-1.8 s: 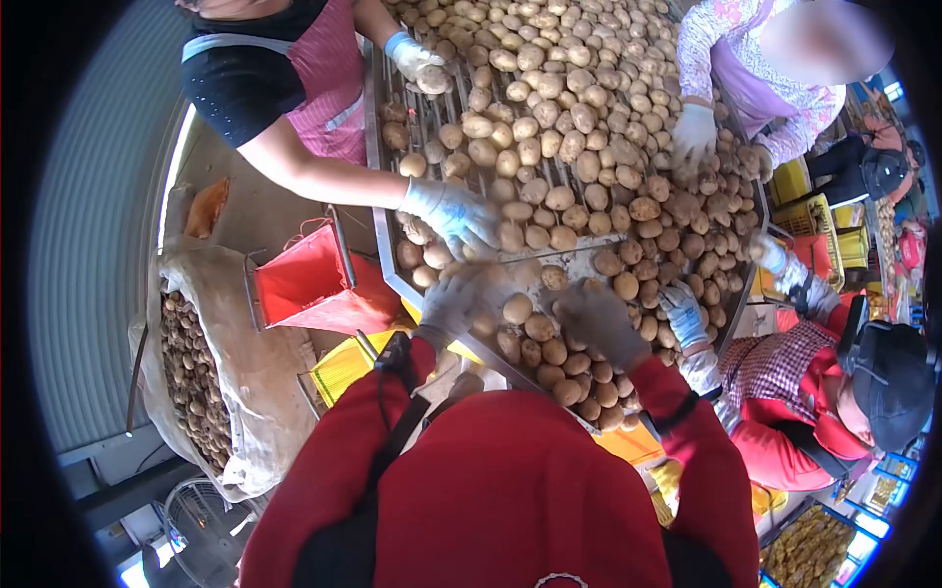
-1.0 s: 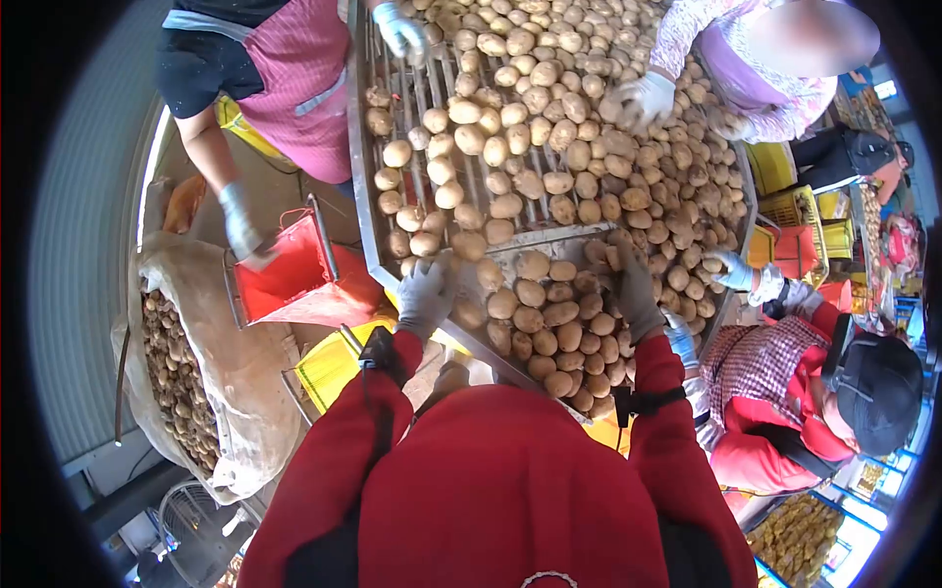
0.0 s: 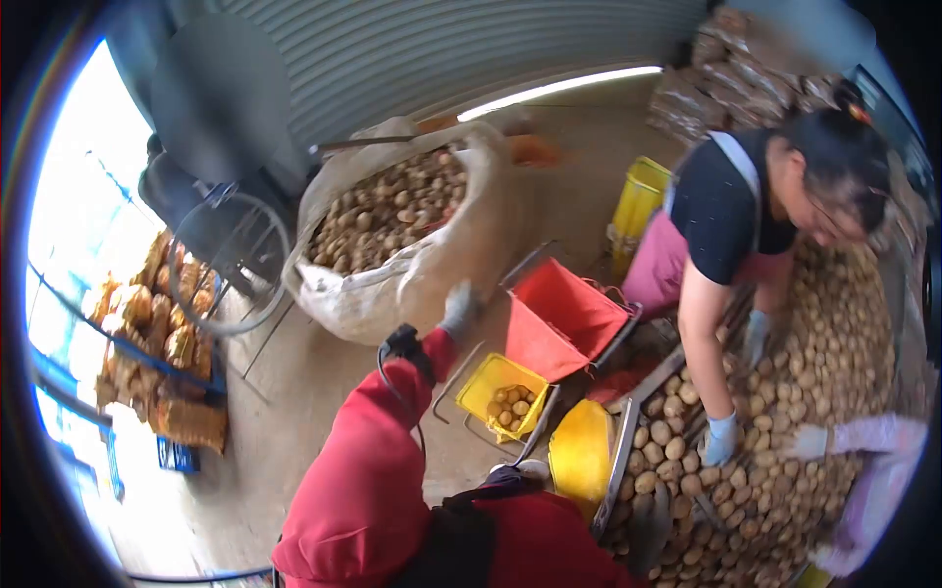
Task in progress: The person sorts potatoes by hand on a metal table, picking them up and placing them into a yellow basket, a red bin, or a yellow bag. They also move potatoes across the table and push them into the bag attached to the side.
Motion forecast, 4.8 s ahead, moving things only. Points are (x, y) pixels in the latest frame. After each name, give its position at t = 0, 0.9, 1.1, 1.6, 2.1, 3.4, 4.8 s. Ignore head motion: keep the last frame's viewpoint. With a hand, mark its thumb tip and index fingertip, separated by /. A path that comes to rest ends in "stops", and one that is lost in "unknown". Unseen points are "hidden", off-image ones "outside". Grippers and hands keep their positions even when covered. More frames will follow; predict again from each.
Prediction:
left hand: (473, 292)/(481, 290) (669, 448)/(685, 432) (659, 448)/(675, 431) (663, 448)/(679, 435) (665, 445)/(678, 429) (656, 468)/(659, 485) (651, 501)/(669, 496)
right hand: (640, 491)/(651, 484) (749, 537)/(765, 527) (793, 466)/(806, 457) (772, 458)/(770, 465) (702, 505)/(717, 502) (696, 510)/(700, 502) (681, 571)/(703, 563)

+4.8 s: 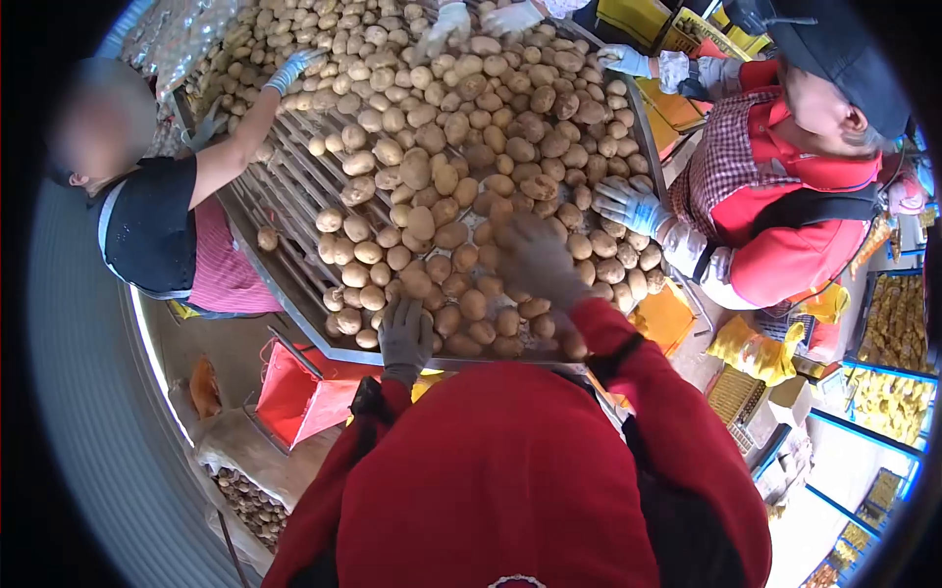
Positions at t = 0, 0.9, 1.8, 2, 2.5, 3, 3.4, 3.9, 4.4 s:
large dark brown potato: hidden hidden (516, 244) (445, 300) (338, 387) (263, 547) hidden hidden hidden
left hand: (425, 320)/(419, 297) (420, 319)/(417, 300) (387, 309)/(372, 284) (405, 330)/(405, 300) (314, 405)/(335, 374) (270, 509)/(275, 501) (352, 339)/(338, 325) (399, 321)/(383, 297) (398, 307)/(374, 282)
right hand: (514, 265)/(506, 231) (515, 190)/(518, 168) (504, 260)/(509, 225) (441, 325)/(429, 276) (355, 402)/(319, 363) (400, 332)/(382, 307) (386, 364)/(363, 346) (518, 348)/(504, 328) (577, 324)/(574, 301)

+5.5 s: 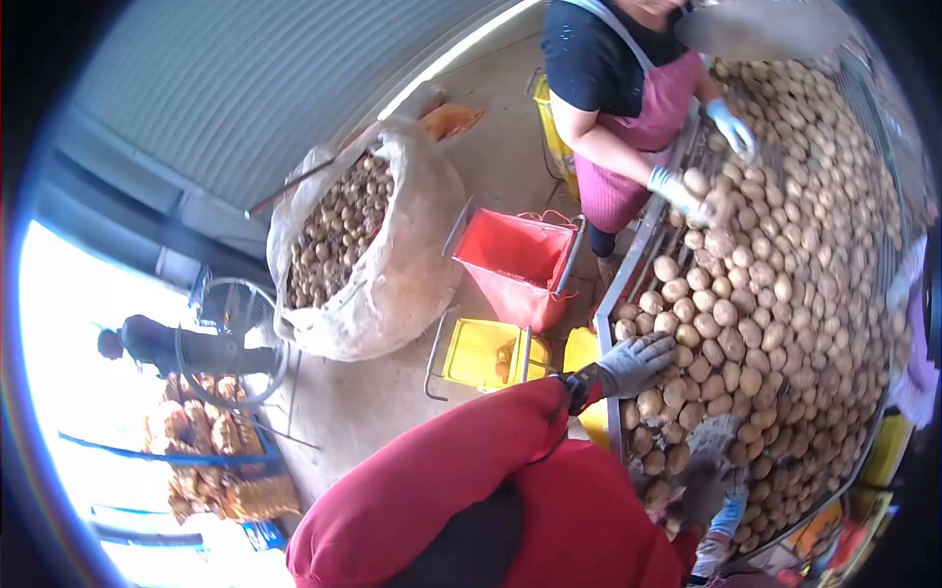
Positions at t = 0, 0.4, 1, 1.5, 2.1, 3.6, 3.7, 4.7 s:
round tan potato: hidden hidden (644, 383) (615, 396) (522, 374) hidden hidden hidden
left hand: (662, 378)/(672, 350) (649, 397)/(654, 381) (648, 400)/(663, 371) (610, 411)/(628, 394) (516, 348)/(532, 368) (664, 375)/(675, 346) (662, 374)/(676, 345) (643, 382)/(650, 371)
right hand: (706, 472)/(719, 470) (699, 467)/(690, 464) (723, 427)/(746, 414) (687, 501)/(699, 495) (694, 499)/(703, 496) (706, 460)/(717, 451) (717, 437)/(724, 425) (702, 421)/(701, 415)

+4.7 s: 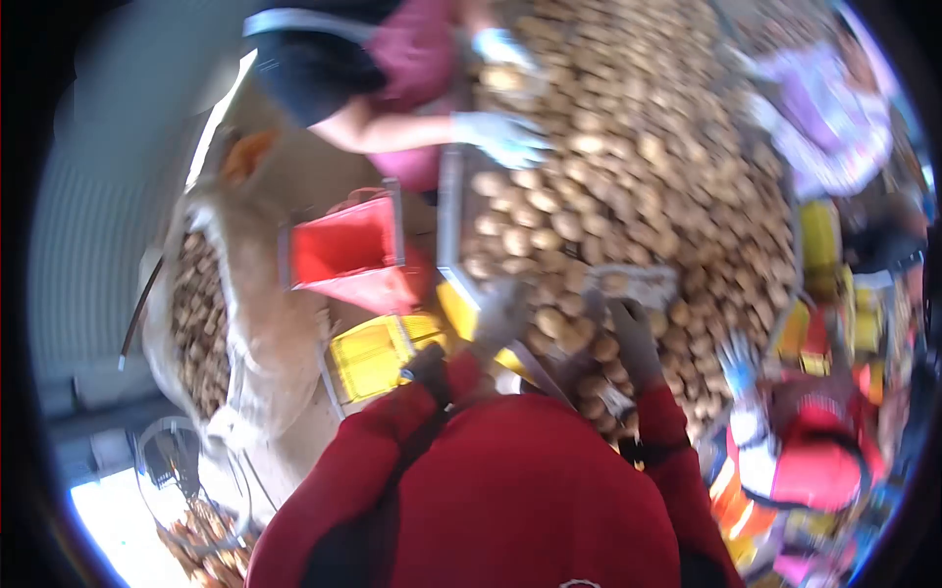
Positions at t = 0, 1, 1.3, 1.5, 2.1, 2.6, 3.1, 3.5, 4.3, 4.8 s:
left hand: (527, 304)/(528, 290) (513, 300)/(518, 281) (564, 296)/(564, 259) (615, 369)/(628, 339) (534, 270)/(532, 239) (535, 268)/(533, 235) (535, 270)/(529, 230) (533, 266)/(528, 232) (521, 260)/(518, 234) (519, 262)/(519, 236)
right hand: (609, 309)/(605, 302) (585, 414)/(592, 389) (638, 440)/(646, 426) (674, 379)/(688, 362) (631, 364)/(639, 353) (701, 265)/(717, 246) (712, 194)/(715, 192) (629, 262)/(638, 245) (658, 250)/(660, 240) (710, 223)/(711, 222)

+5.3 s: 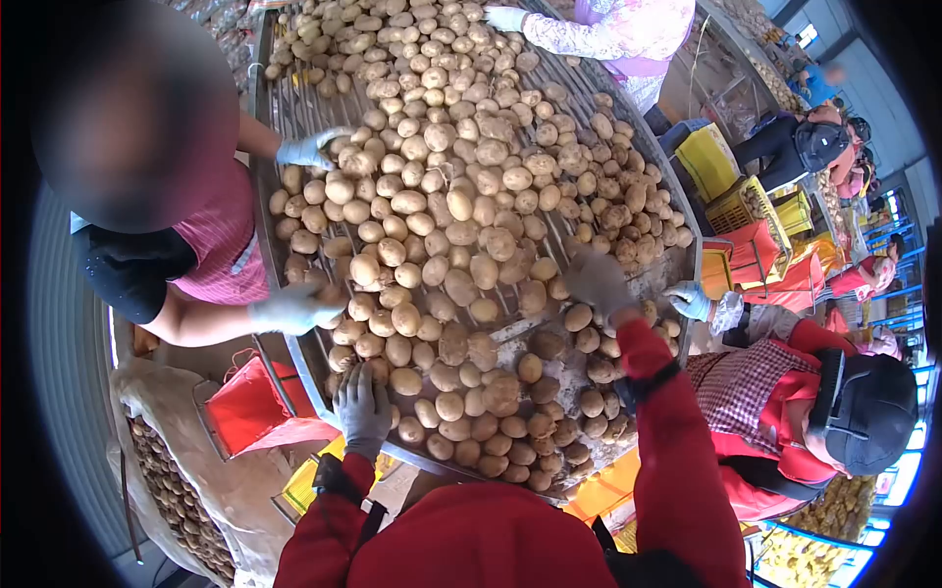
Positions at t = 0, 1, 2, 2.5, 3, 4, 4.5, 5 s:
pale yellow potato: hidden hidden hidden hidden hidden (509, 434) (368, 495) (336, 507)
light tan oval potato: hidden hidden hidden hidden hidden hidden (444, 399) (423, 461)
left hand: (378, 387)/(366, 365) (382, 392)/(366, 369) (279, 469)/(292, 464) (332, 434)/(324, 417) (500, 456)/(499, 427) (394, 471)/(400, 455) (363, 507)/(367, 461) (322, 511)/(334, 484)
right hand: (568, 270)/(574, 241) (561, 358)/(567, 342) (386, 493)/(366, 473) (448, 481)/(434, 465) (557, 488)/(555, 476) (497, 444)/(505, 425) (433, 404)/(443, 384) (410, 467)/(396, 446)

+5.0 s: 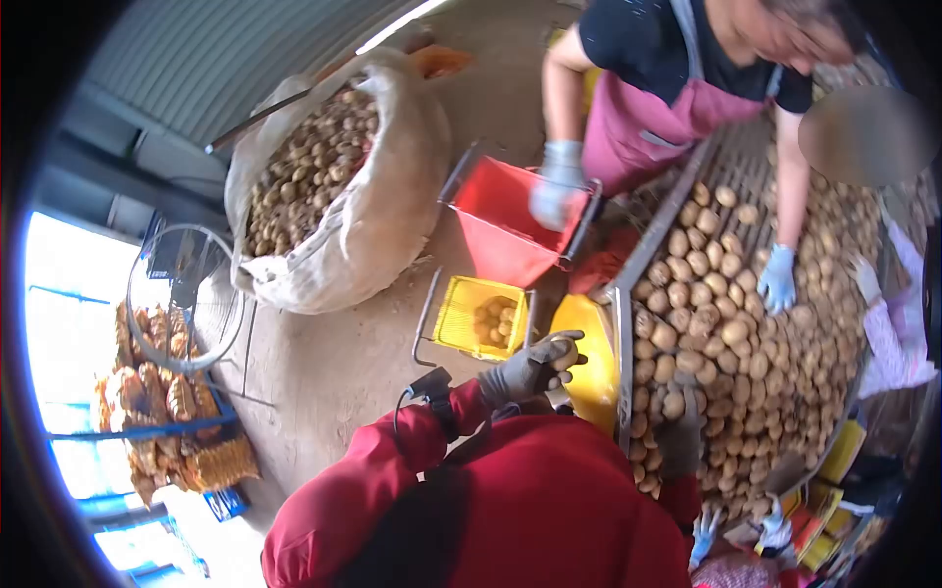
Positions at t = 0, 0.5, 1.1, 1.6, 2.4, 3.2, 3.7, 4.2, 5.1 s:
pale yellow potato: (564, 354) (531, 337) (430, 353) (426, 324) hidden hidden hidden hidden hidden
light tan oval potato: (674, 403) (616, 346) (557, 357) (529, 332) hidden hidden hidden hidden hidden
left hand: (555, 345)/(582, 340) (530, 353)/(544, 316) (437, 355)/(434, 336) (424, 331)/(433, 302) (481, 250)/(493, 237) (679, 456)/(696, 452) (658, 393)/(679, 385) (647, 466)/(674, 467) (648, 390)/(644, 389)
right hand: (656, 396)/(673, 375) (614, 356)/(616, 323) (560, 336)/(548, 345) (531, 318)/(521, 312) (622, 414)/(639, 386) (689, 496)/(706, 489) (636, 510)/(656, 502) (666, 504)/(687, 494) (697, 455)/(717, 443)

